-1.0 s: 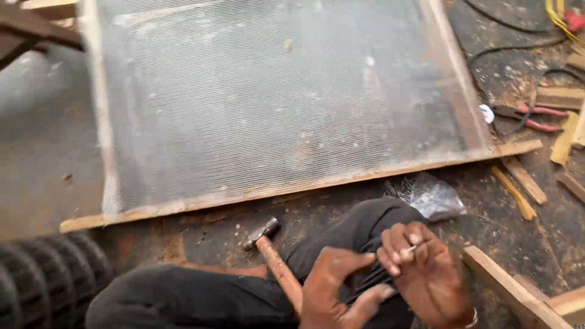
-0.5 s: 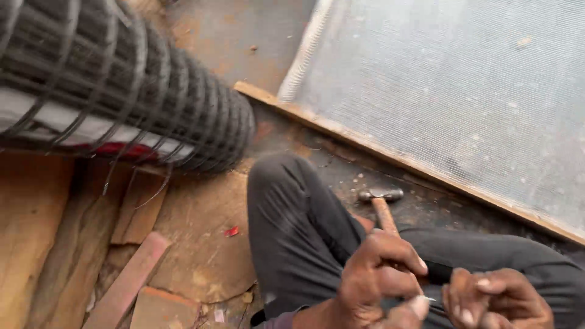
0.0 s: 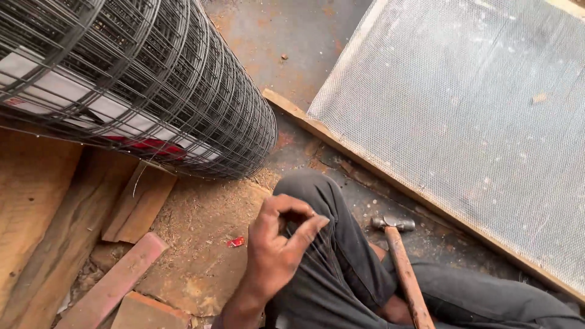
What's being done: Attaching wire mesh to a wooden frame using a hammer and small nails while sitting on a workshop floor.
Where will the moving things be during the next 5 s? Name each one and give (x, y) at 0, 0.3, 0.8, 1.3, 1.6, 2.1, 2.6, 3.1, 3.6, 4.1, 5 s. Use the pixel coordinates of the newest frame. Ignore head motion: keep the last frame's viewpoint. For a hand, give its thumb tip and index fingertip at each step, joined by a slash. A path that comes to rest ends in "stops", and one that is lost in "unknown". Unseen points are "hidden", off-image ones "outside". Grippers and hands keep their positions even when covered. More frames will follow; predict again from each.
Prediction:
small metal nail: (322, 220) (325, 187) (351, 197) (362, 137) (350, 128) (322, 117) (316, 116) (316, 117) hidden hidden hidden
left hand: (320, 220)/(303, 210) (324, 194)/(323, 183) (341, 188)/(330, 174) (323, 111)/(300, 100) (316, 112)/(306, 112) (310, 118)/(302, 121) (310, 120)/(303, 124) (309, 120)/(303, 124) (309, 121)/(304, 125) (312, 120)/(306, 124) (311, 122)/(302, 112)

